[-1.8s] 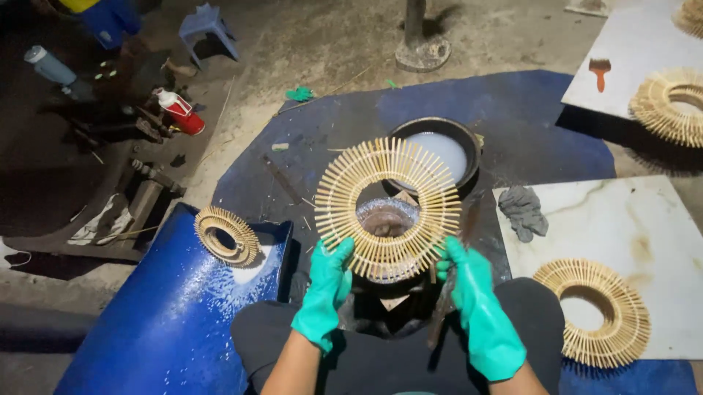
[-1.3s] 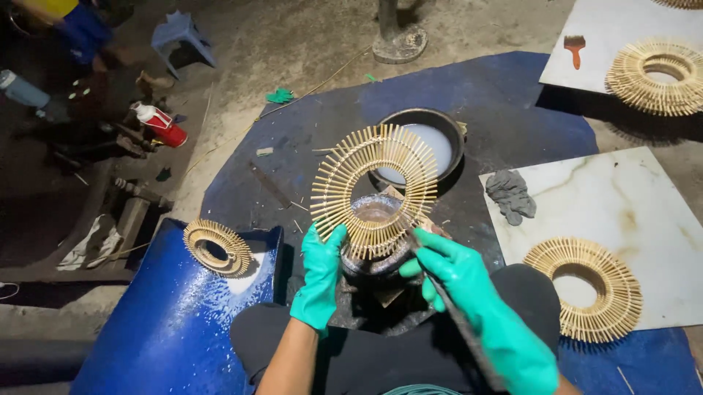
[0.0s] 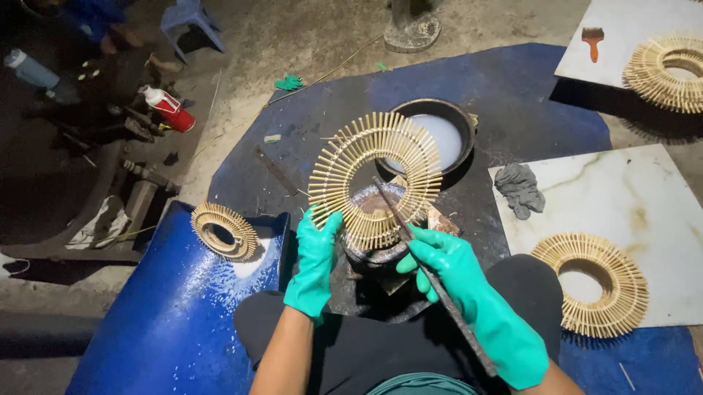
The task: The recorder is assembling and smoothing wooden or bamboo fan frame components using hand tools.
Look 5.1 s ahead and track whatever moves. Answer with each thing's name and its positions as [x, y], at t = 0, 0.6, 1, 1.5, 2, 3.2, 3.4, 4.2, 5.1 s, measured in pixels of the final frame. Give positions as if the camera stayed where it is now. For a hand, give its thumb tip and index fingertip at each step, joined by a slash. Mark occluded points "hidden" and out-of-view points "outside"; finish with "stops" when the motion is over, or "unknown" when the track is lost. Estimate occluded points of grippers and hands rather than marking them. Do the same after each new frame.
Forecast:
long dark metal knife: [434, 276] [434, 277] [447, 301] [435, 284] [432, 283] [432, 280] [433, 279] [424, 265] [431, 287]
right hand: [415, 244]/[406, 232] [413, 245]/[401, 232] [409, 252]/[397, 241] [412, 252]/[403, 239] [410, 252]/[394, 243] [409, 248]/[394, 240] [410, 245]/[396, 236] [416, 246]/[403, 238] [404, 252]/[390, 242]

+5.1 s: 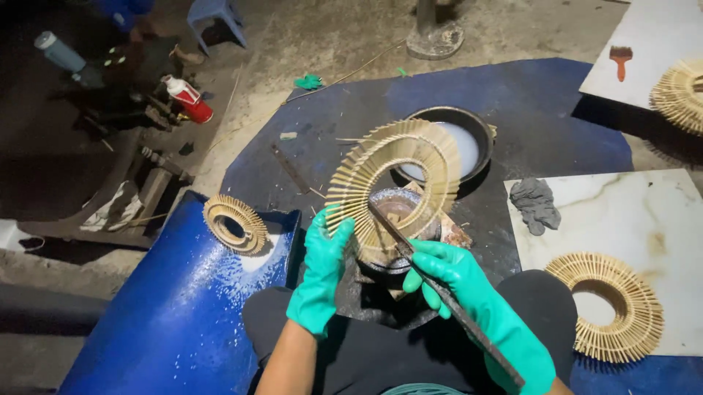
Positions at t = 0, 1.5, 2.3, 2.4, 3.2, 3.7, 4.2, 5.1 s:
bamboo spoked ring frame: [393, 189] [381, 180] [382, 181] [380, 181] [370, 195] [410, 206] [405, 224] [412, 231]
long dark metal knife: [444, 293] [445, 284] [464, 312] [461, 309] [491, 223] [481, 250] [468, 219] [482, 220]
left hand: [351, 223]/[344, 207] [348, 220]/[341, 208] [345, 222]/[340, 211] [343, 222]/[340, 208] [328, 217]/[324, 206] [387, 241]/[366, 202] [365, 245]/[358, 237] [370, 244]/[362, 237]
right hand: [419, 255]/[404, 245] [426, 250]/[414, 240] [418, 257]/[402, 250] [418, 249]/[406, 243] [485, 173]/[458, 187] [460, 212]/[461, 223] [446, 213]/[448, 217] [479, 230]/[490, 232]

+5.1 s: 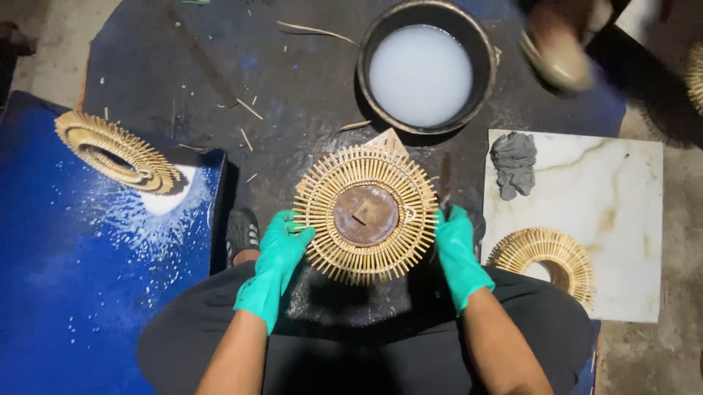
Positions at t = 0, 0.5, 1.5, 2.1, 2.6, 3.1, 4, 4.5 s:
long dark metal knife: [444, 197] [417, 280] stops
left hand: [312, 230]/[301, 215] [310, 225]/[302, 209] [360, 188]/[361, 183] [354, 188]/[350, 183] [304, 189]/[292, 177] [336, 187]/[335, 166] [323, 192]/[335, 175] [328, 199]/[331, 179]
right hand: [438, 209]/[448, 210] [421, 198]/[419, 193] [368, 194]/[377, 199] [388, 182]/[401, 184] [409, 174]/[424, 186] [385, 202]/[410, 210] [381, 184]/[394, 200] [387, 190]/[399, 195]

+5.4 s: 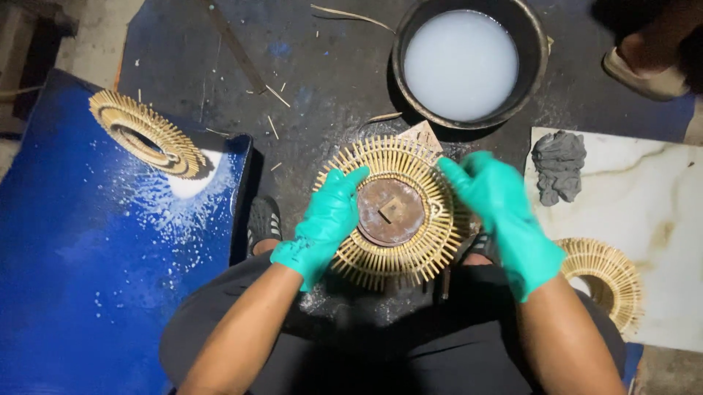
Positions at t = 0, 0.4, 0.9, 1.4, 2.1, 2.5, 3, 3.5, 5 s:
long dark metal knife: [446, 281] [446, 281] [446, 281] [446, 281] [446, 281] [478, 230] [606, 348] outside [600, 242]
flat bamboo stick: hidden hidden hidden hidden [448, 198] [457, 203] [481, 215] [401, 224] [463, 231]
left hand: [349, 193]/[364, 171] [342, 193]/[342, 171] [347, 227]/[312, 171] [400, 244]/[392, 184] [395, 246]/[395, 200] [390, 255]/[399, 216] [421, 214]/[398, 165] [360, 172]/[366, 165] [404, 239]/[394, 180]
right hand: [441, 165]/[463, 177] [440, 201]/[461, 195] [440, 196]/[458, 191] [440, 198]/[464, 194] [437, 224]/[460, 219] [434, 243]/[468, 231] [492, 239]/[480, 232] [499, 237]/[498, 222] [491, 235]/[504, 240]

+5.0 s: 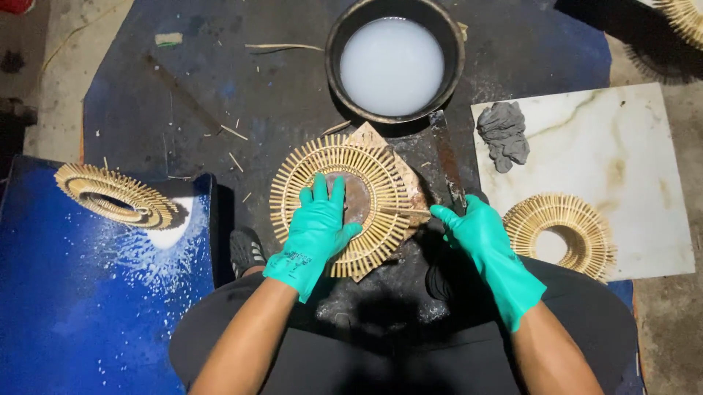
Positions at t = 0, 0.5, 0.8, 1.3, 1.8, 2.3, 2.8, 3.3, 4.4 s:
long dark metal knife: [451, 176] [471, 260] [509, 356] [506, 318] [486, 308] [581, 251] [482, 161] [497, 282] hidden
flat bamboo stick: [411, 212] [444, 216] [420, 287] [415, 295] [410, 295] [446, 201] [430, 197] [435, 294] [419, 292]
left hand: [359, 229]/[339, 178] [359, 228]/[335, 180] [363, 226]/[339, 179] [367, 225]/[343, 177] [365, 224]/[345, 177] [364, 221]/[344, 171] [362, 226]/[345, 177] [363, 223]/[349, 176] [359, 223]/[357, 179]
right hand: [433, 208]/[450, 212] [460, 221]/[447, 223] [450, 281]/[428, 278] [439, 277]/[411, 288] [429, 276]/[405, 288] [466, 212]/[475, 212] [435, 200]/[453, 195] [452, 278]/[426, 282] [439, 265]/[416, 269]

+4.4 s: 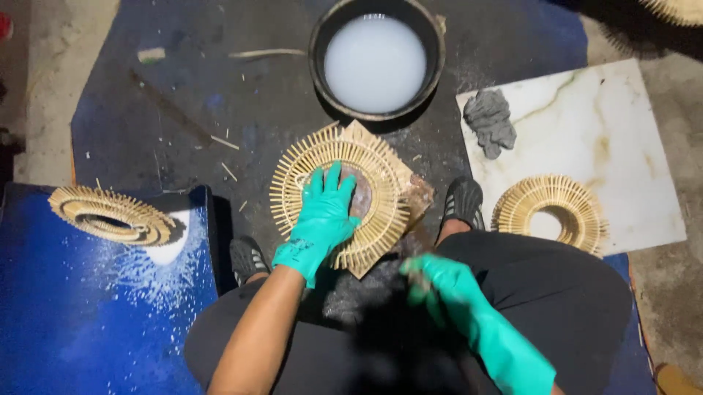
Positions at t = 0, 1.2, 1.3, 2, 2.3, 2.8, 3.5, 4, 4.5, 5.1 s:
bamboo spoked ring frame: [339, 199] [351, 205] [348, 202] [348, 197] [348, 198] [353, 199] [351, 200] [351, 199] [362, 212] [359, 211]
long dark metal knife: hidden [451, 176] [470, 205] [442, 275] [446, 288] [489, 177] [450, 158] [459, 284] [468, 204] hidden
flat bamboo stick: [420, 282] [418, 188] [438, 180] [437, 246] [432, 256] [440, 177] [416, 193] [441, 263] [452, 169] hidden
left hand: [357, 221]/[351, 178] [365, 229]/[341, 182] [364, 226]/[339, 180] [365, 225]/[343, 183] [365, 226]/[345, 183] [368, 223]/[350, 178] [362, 227]/[351, 178] [360, 226]/[351, 179] [312, 212]/[305, 196] [306, 206]/[308, 196]
right hand: [437, 254]/[415, 260] [437, 191]/[454, 191] [453, 205]/[447, 225] [438, 253]/[419, 258] [442, 251]/[421, 261] [463, 182]/[475, 186] [444, 186]/[461, 186] [450, 243]/[430, 264] [478, 178]/[470, 187] [422, 197]/[415, 199]

